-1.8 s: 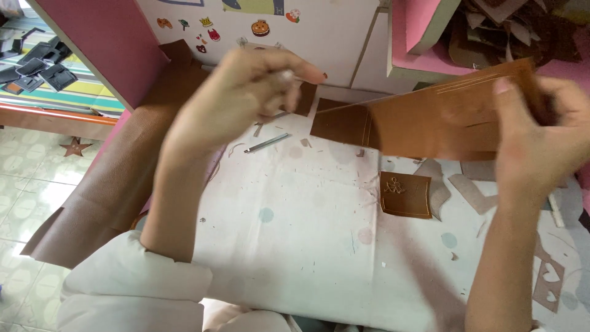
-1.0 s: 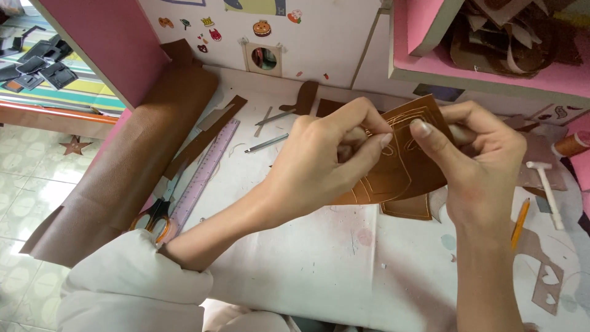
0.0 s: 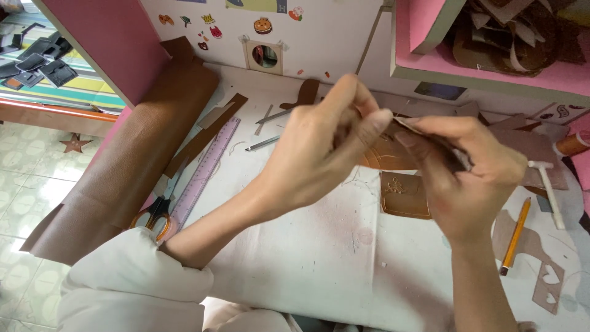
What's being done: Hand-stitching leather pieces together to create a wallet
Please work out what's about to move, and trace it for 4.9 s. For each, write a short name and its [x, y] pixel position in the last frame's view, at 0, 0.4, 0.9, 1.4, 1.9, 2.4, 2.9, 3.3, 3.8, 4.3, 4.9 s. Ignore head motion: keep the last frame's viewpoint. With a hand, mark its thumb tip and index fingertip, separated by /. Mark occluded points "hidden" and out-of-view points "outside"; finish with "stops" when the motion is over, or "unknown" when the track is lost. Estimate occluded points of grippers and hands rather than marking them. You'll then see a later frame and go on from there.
brown leather wallet panel with stitched pockets: [392, 146] [377, 174] [397, 183] [408, 218] [421, 218] [406, 218] [377, 214] [369, 209] [369, 186] [398, 121] [377, 170]
sewing needle with tan thread: [393, 116] [379, 119] [264, 7] [399, 135] [418, 142] [412, 141] [416, 136] [405, 138] [406, 148] [380, 115] [360, 89]
left hand: [384, 119]/[368, 123] [372, 101]/[380, 115] [260, 0]/[271, 14] [392, 139]/[399, 138] [397, 148]/[407, 158] [394, 144]/[403, 153] [395, 140]/[412, 143] [402, 139]/[383, 127] [398, 141]/[393, 153] [368, 113]/[372, 119] [366, 98]/[356, 113]
right hand: [399, 128]/[415, 123] [396, 140]/[407, 135] [439, 125]/[432, 123] [438, 137]/[433, 124] [424, 136]/[423, 133] [421, 130]/[412, 136] [430, 121]/[405, 125] [407, 131]/[399, 131] [392, 146]/[388, 132] [411, 113]/[420, 114] [393, 136]/[401, 133]

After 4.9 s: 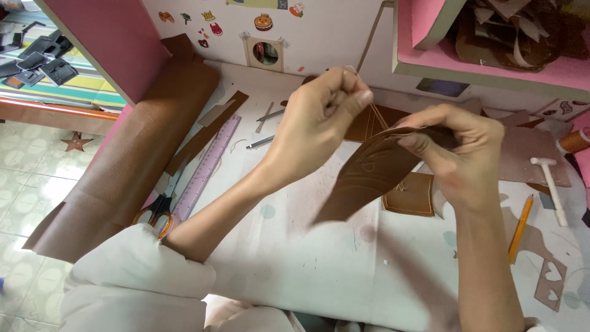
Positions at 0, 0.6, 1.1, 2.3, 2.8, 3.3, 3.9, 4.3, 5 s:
brown leather wallet panel with stitched pockets: [378, 166] [383, 154] [451, 114] [395, 160] [391, 157] [376, 154] [367, 180] [390, 180] [418, 207]
sewing needle with tan thread: [361, 85] [325, 66] [258, 13] [395, 115] [392, 117] [382, 137] [308, 44] [342, 74] [416, 140]
left hand: [367, 93]/[358, 109] [319, 68]/[337, 40] [246, 13]/[277, 18] [385, 118]/[379, 130] [380, 122]/[377, 130] [364, 84]/[356, 101] [302, 34]/[309, 42] outside/[200, 20] [395, 143]/[409, 144]
right hand: [394, 132]/[403, 129] [401, 114]/[410, 106] [521, 75]/[538, 69] [414, 118]/[426, 107] [406, 121]/[424, 111] [395, 128]/[406, 117] [397, 136]/[405, 138] [435, 122]/[430, 113] [419, 148]/[429, 130]

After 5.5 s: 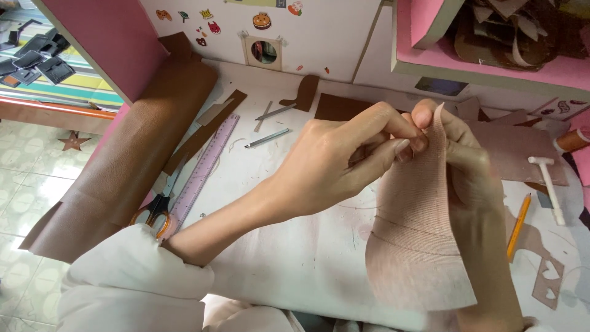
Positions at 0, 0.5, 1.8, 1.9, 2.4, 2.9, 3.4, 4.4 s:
brown leather wallet panel with stitched pockets: [415, 212] [423, 213] [382, 185] [382, 182] [379, 176] [373, 178] [375, 171] [377, 154]
sewing needle with tan thread: [415, 137] [418, 138] [413, 129] [413, 129] [409, 127] [406, 129] [403, 132] [384, 121]
left hand: [395, 142]/[408, 143] [399, 142]/[417, 143] [396, 133]/[413, 127] [395, 133]/[417, 124] [393, 129]/[411, 122] [391, 124]/[397, 123] [403, 116]/[395, 122] [376, 117]/[375, 125]
right hand: [425, 124]/[422, 129] [427, 132]/[423, 130] [437, 121]/[410, 114] [432, 122]/[407, 113] [431, 122]/[403, 104] [413, 126]/[396, 99] [391, 130]/[394, 108] [393, 123]/[396, 125]

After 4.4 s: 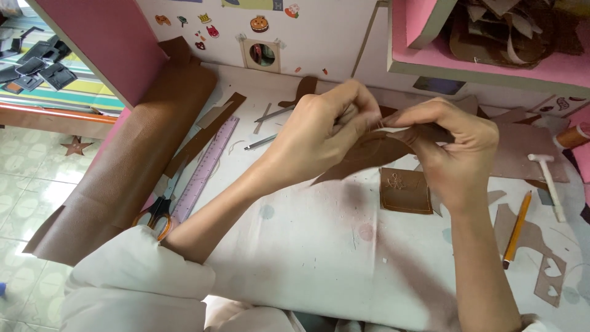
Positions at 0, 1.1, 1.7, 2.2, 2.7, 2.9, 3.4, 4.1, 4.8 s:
brown leather wallet panel with stitched pockets: [373, 152] [400, 137] [386, 163] [385, 163] [383, 151] [381, 154] [387, 163] [385, 163] [381, 158]
sewing needle with tan thread: [380, 120] [372, 103] [393, 115] [391, 114] [388, 112] [386, 111] [393, 117] stops
left hand: [371, 116]/[370, 124] [353, 107]/[365, 107] [381, 119]/[376, 121] [378, 118]/[374, 122] [378, 118]/[373, 116] [381, 116]/[370, 113] [380, 120]/[373, 121] [383, 120]/[372, 125] [376, 117]/[383, 123]
right hand: [390, 122]/[392, 123] [433, 100]/[441, 90] [404, 120]/[420, 120] [402, 120]/[419, 118] [397, 120]/[404, 120] [389, 123]/[398, 118] [403, 119]/[413, 113] [402, 117]/[416, 116] [404, 122]/[412, 128]

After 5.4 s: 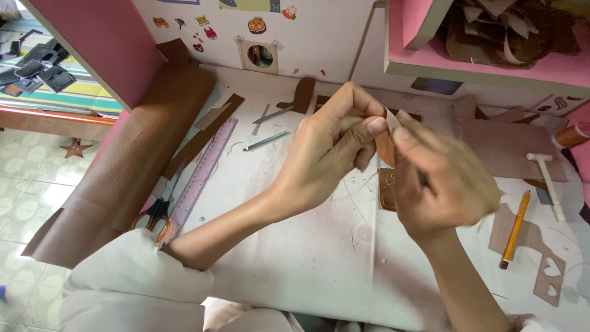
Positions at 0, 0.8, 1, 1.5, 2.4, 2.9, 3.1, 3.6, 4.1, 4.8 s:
brown leather wallet panel with stitched pockets: [385, 146] [390, 154] [406, 113] [409, 118] [395, 135] [385, 165] [383, 161] [355, 173] [356, 174] [399, 139]
sewing needle with tan thread: hidden hidden hidden hidden hidden [388, 127] [391, 116] [375, 109] [363, 91] [390, 130]
left hand: [381, 120]/[371, 131] [381, 136]/[379, 135] [383, 138]/[404, 135] [366, 146]/[414, 145] [383, 138]/[380, 147] [386, 136]/[368, 169] [379, 132]/[375, 161] [371, 108]/[382, 125] [363, 96]/[364, 98] [364, 151]/[354, 165]
right hand: [402, 133]/[399, 135] [413, 118]/[418, 121] [427, 138]/[420, 138] [446, 153]/[433, 161] [419, 145]/[411, 135] [403, 118]/[418, 116] [401, 117]/[415, 118] [398, 125]/[410, 120] [394, 123]/[401, 121] [431, 103]/[443, 100]

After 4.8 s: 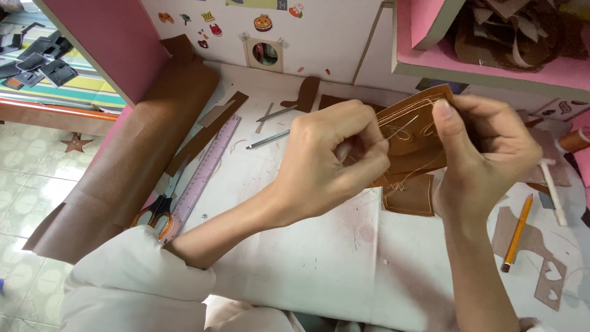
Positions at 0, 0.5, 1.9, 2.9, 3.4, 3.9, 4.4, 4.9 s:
brown leather wallet panel with stitched pockets: [407, 138] [402, 147] [358, 168] [433, 215] [424, 211] [381, 226] [372, 190] [411, 135]
sewing needle with tan thread: [402, 128] [399, 122] [374, 106] [423, 133] [416, 133] [413, 130] [411, 131] [393, 161]
left hand: [374, 150]/[364, 163] [379, 139]/[364, 154] [371, 94]/[368, 113] [394, 143]/[404, 150] [388, 138]/[401, 146] [398, 132]/[401, 137] [404, 128]/[415, 113] [387, 161]/[385, 170]
right hand: [441, 103]/[453, 99] [425, 112]/[437, 108] [388, 136]/[400, 120] [425, 144]/[426, 124] [428, 121]/[417, 132] [420, 125]/[405, 128] [410, 124]/[408, 109] [421, 102]/[430, 100]

